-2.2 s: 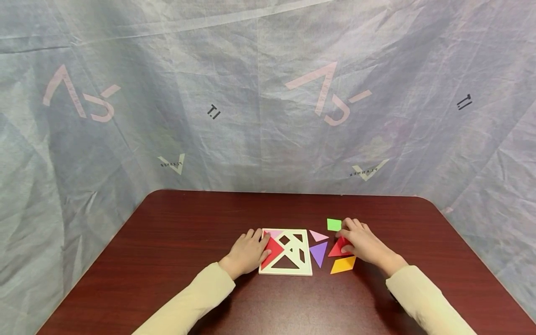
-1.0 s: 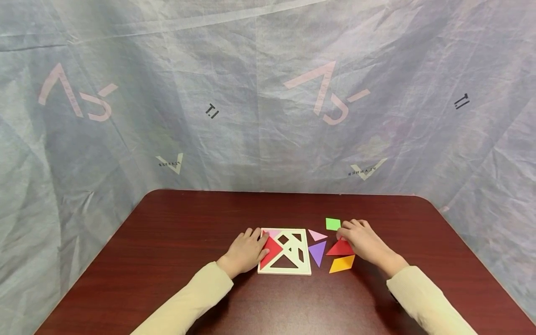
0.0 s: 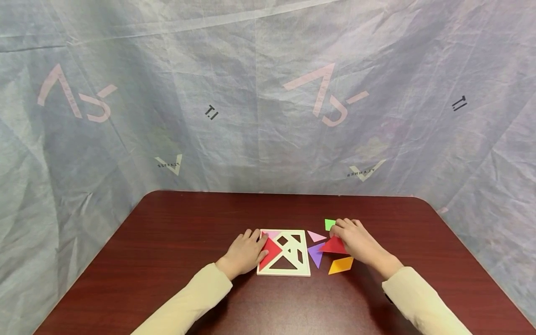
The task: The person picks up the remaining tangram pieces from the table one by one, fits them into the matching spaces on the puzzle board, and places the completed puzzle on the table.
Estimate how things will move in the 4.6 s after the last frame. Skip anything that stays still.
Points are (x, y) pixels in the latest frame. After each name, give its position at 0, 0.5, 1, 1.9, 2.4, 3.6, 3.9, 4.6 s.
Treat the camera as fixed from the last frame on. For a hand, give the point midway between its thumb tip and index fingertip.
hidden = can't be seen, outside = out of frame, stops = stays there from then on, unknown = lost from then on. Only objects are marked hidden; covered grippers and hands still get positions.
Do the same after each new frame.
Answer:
large red triangle tangram piece: (334, 247) (322, 248) (310, 252) (294, 258) (285, 261) (281, 263) stops
right hand: (337, 238) (326, 240) (315, 243) (299, 248) (289, 251) (282, 254) stops

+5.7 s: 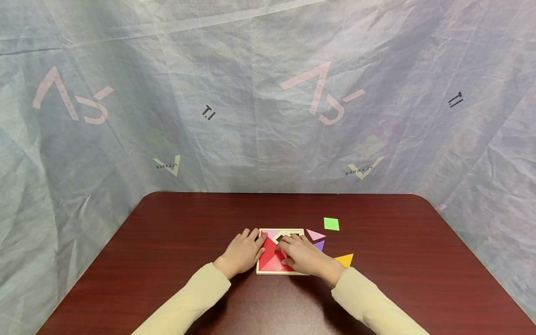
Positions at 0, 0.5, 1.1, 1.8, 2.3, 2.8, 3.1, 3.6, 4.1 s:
right hand: (281, 258) (282, 260) (281, 260) (285, 256) (297, 251) (314, 249) (323, 248) (334, 252) (338, 260)

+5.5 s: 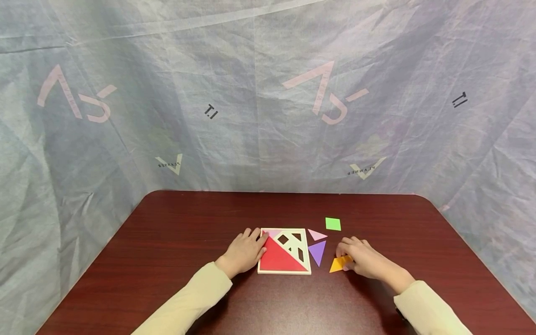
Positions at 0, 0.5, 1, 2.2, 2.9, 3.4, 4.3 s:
yellow parallelogram tangram piece: (341, 263) (342, 263) (342, 262) (342, 260) (337, 255) (327, 249) (310, 249)
right hand: (344, 265) (343, 264) (343, 264) (343, 255) (337, 248) (328, 244) (312, 242)

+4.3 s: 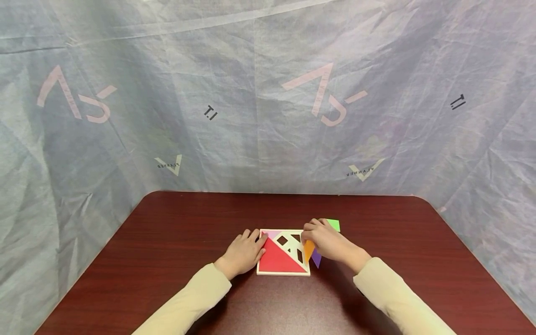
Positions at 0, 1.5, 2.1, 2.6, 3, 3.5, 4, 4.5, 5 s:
yellow parallelogram tangram piece: (309, 249) (302, 255) stops
right hand: (311, 242) (299, 252) (300, 253) (296, 255) (294, 253) stops

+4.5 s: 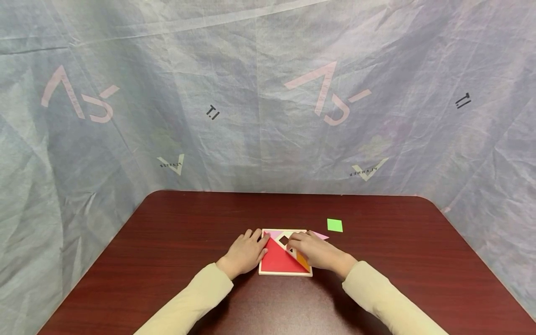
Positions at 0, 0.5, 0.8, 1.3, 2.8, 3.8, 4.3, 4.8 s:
right hand: (297, 252) (296, 251) (297, 251) (303, 244) (333, 230) (338, 228) stops

